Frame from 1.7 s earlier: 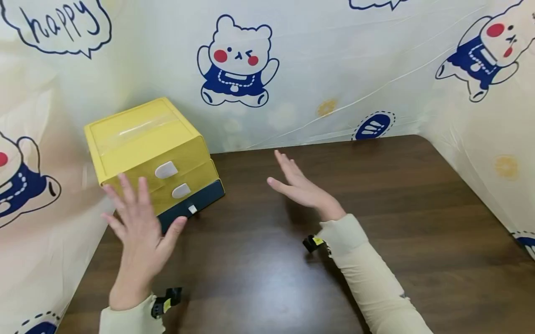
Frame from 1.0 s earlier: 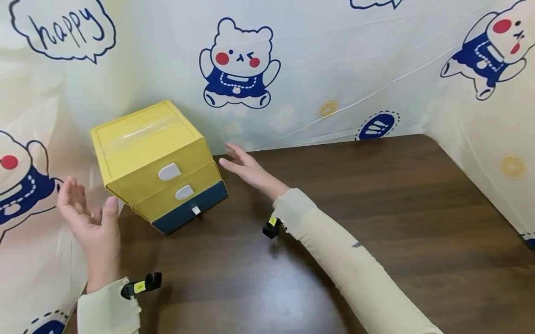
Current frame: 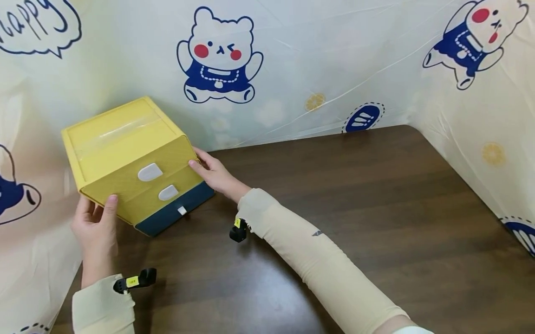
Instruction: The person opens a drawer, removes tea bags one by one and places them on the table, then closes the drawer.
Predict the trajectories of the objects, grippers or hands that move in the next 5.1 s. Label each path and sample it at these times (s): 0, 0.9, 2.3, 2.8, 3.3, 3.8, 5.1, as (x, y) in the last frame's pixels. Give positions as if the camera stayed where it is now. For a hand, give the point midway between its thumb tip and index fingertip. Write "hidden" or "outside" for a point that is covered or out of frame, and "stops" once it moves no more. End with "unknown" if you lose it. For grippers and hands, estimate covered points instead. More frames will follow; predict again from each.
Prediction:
yellow and blue drawer cabinet: (139, 167) (173, 166) (261, 148) (266, 145) (255, 137) stops
yellow drawer with white handle: (146, 173) (182, 175) (267, 158) (273, 151) (273, 148) (273, 148) (274, 157)
left hand: (99, 189) (135, 189) (217, 155) (224, 150) (217, 139) (219, 139) (221, 138)
right hand: (181, 154) (217, 159) (296, 155) (301, 150) (302, 145) (283, 142) (272, 166)

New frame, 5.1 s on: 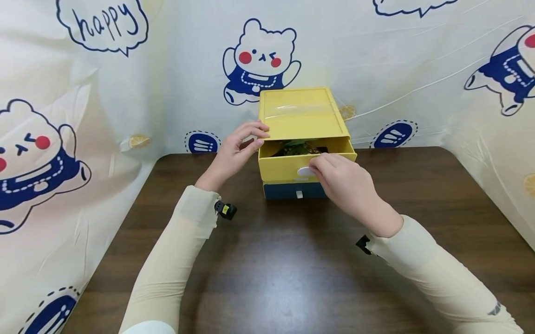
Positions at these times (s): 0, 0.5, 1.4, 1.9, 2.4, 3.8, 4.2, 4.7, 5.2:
yellow drawer with white handle: (305, 162) (308, 169) (311, 182) stops
black tea bag with green label: hidden hidden (287, 150) (287, 150) (287, 150) (288, 172) (288, 172) (286, 178) (286, 177)
right hand: (303, 170) (306, 186) (313, 208) (313, 210) (313, 152) (277, 170) (273, 170) stops

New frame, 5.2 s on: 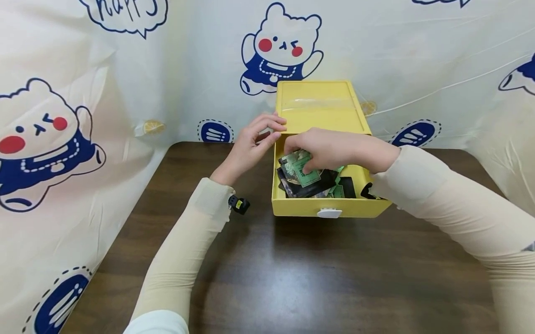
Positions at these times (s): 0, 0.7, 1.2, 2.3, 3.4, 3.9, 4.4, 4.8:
black tea bag with green label: (305, 173) (323, 151) (373, 121) (393, 183) (393, 211) stops
right hand: (287, 167) (308, 136) (362, 105) (382, 172) (374, 122) (328, 109) (295, 138) (284, 160)

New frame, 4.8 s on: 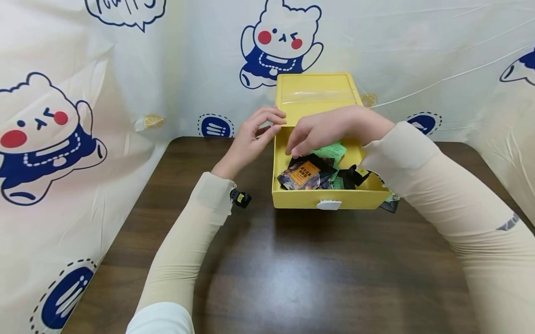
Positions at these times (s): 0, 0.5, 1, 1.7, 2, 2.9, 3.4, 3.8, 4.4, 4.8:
black tea bag with orange label: (304, 173) (300, 180) (299, 179) (300, 179) (304, 173) (356, 138) (401, 138) (424, 146) (413, 186) (403, 197)
right hand: (283, 154) (282, 165) (282, 168) (285, 165) (289, 154) (349, 111) (395, 117) (422, 130) (415, 174) (406, 184)

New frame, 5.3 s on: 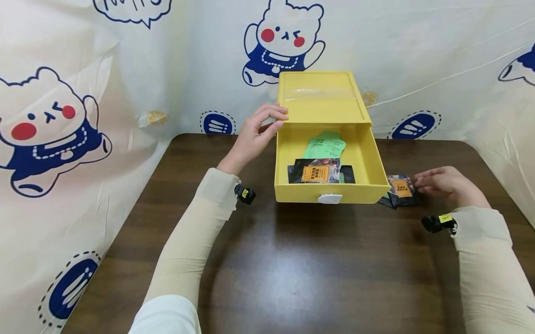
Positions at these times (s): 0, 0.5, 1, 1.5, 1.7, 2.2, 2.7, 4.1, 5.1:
black tea bag with orange label: (317, 173) (317, 173) (317, 173) (317, 173) (317, 173) (317, 173) (309, 176) (307, 169) (395, 126)
right hand: (410, 178) (405, 137) (371, 92) (326, 110) (315, 123) (300, 149) (294, 157) (291, 153) (391, 105)

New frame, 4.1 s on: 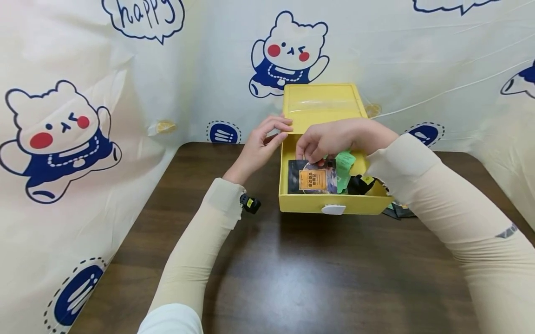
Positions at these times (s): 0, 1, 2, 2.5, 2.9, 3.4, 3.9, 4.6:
black tea bag with orange label: (313, 178) (399, 137) (427, 185) (421, 195) (418, 197) (418, 197) (418, 197) hidden
light green LeTea tea bag: (343, 172) (343, 172) (343, 172) (343, 172) (343, 172) (343, 172) (343, 172) (324, 172)
right hand: (296, 162) (394, 116) (432, 181) (425, 195) (428, 173) (386, 125) (337, 125) (308, 165)

